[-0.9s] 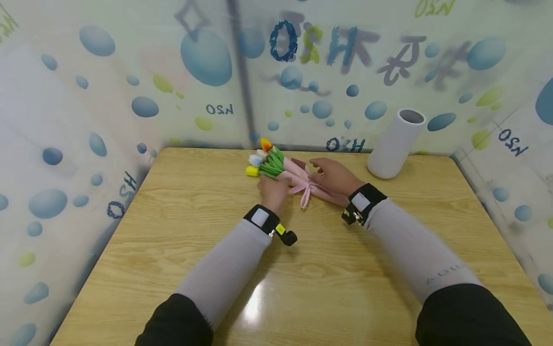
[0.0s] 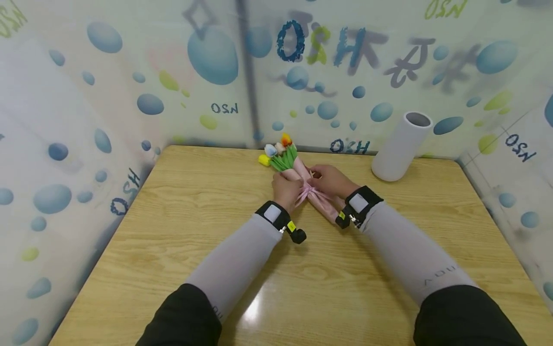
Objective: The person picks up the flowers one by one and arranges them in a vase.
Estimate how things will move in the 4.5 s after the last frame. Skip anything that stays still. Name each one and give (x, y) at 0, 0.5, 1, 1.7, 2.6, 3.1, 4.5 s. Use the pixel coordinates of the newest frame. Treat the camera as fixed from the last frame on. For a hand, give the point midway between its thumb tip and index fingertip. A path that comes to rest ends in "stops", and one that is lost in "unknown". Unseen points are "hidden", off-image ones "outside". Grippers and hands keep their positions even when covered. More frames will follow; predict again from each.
bunch of colorful tulips: (281, 156) (293, 159) (301, 167) (309, 177) stops
pink wrapping paper: (312, 192) (313, 205) (314, 216) (313, 231) stops
pink ribbon: (309, 190) (310, 198) (311, 208) (310, 226) stops
left hand: (289, 176) (293, 182) (296, 192) (301, 204) (296, 203) (294, 217) (295, 220)
right hand: (304, 176) (307, 188) (313, 202) (316, 204) (325, 197) (316, 226) (315, 237)

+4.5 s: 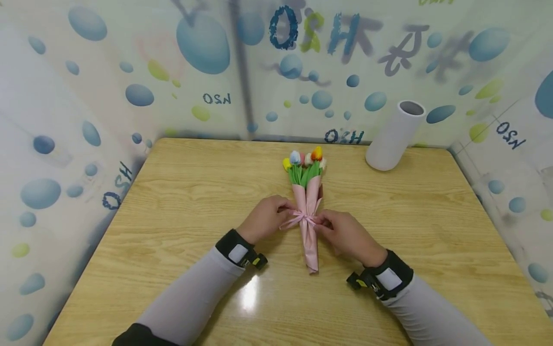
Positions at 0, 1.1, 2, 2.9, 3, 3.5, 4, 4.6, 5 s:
left hand: (290, 212) (278, 211) (263, 207) (248, 201) (247, 201) (250, 204) (285, 206) (294, 214) (291, 214)

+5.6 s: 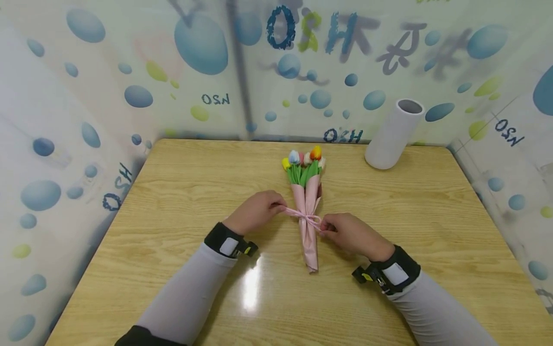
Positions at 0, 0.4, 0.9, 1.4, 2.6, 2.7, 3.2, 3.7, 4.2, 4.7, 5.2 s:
left hand: (282, 209) (275, 206) (268, 204) (266, 204) (287, 210) stops
right hand: (317, 234) (317, 234) (318, 235) (318, 234) (309, 226) (310, 226) (321, 230) (328, 234) (323, 225) (307, 220) (309, 225)

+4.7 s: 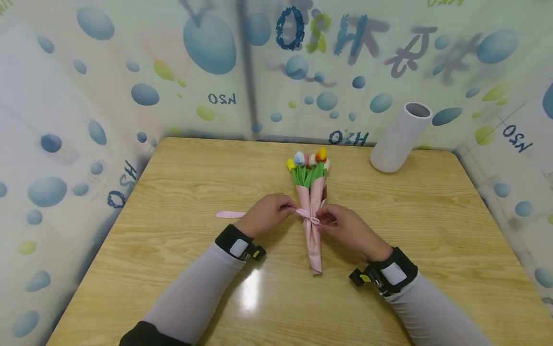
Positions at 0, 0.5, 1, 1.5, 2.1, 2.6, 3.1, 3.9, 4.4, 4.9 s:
left hand: (291, 212) (291, 212) (290, 213) (285, 217) (269, 215) (254, 215) (252, 203) (297, 215) (299, 221) (299, 221)
right hand: (312, 222) (314, 226) (319, 230) (328, 231) (345, 228) (357, 222) (363, 217) (321, 203) (309, 217) (307, 221)

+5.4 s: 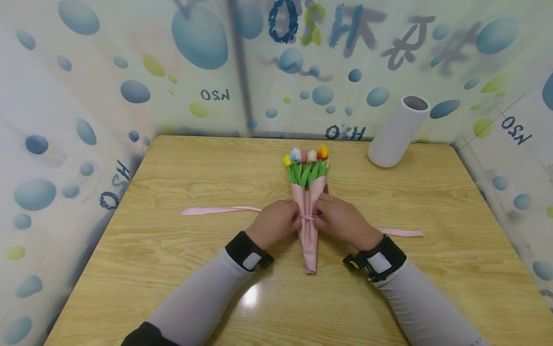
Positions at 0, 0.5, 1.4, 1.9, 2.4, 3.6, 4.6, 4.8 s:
left hand: (291, 221) (290, 223) (304, 218) (301, 216) (298, 216) (256, 205) (229, 214) (223, 209)
right hand: (312, 218) (322, 220) (308, 219) (312, 220) (309, 218) (360, 221) (386, 223) (390, 223)

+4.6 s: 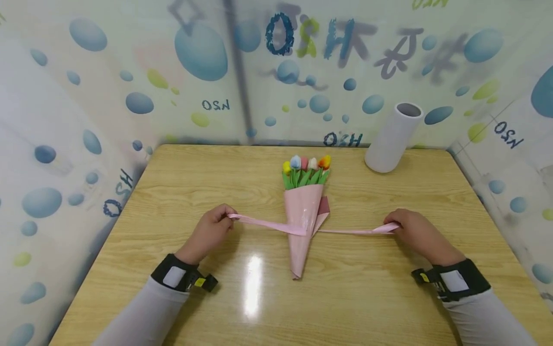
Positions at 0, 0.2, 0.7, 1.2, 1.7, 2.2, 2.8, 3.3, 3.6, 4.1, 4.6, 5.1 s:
bunch of colorful tulips: (306, 172) (306, 172) (306, 172) (306, 172) (306, 172) (306, 172) (306, 171) (313, 167) (315, 162) (318, 151) (320, 151) (315, 165)
pink wrapping paper: (303, 222) (303, 222) (303, 222) (303, 222) (303, 222) (299, 223) (299, 220) (303, 218) (305, 216) (307, 211) (298, 210) (293, 212)
pink ribbon: (307, 231) (306, 230) (302, 229) (232, 223) stops
left hand: (229, 219) (223, 214) (192, 210) (184, 205) (251, 195) (286, 204) (289, 205) (292, 206) (293, 205) (300, 207) (278, 207) (264, 207)
right hand: (384, 227) (388, 227) (405, 227) (403, 206) (343, 195) (314, 204) (303, 212) (305, 211) (306, 210) (309, 205) (311, 204) (309, 209)

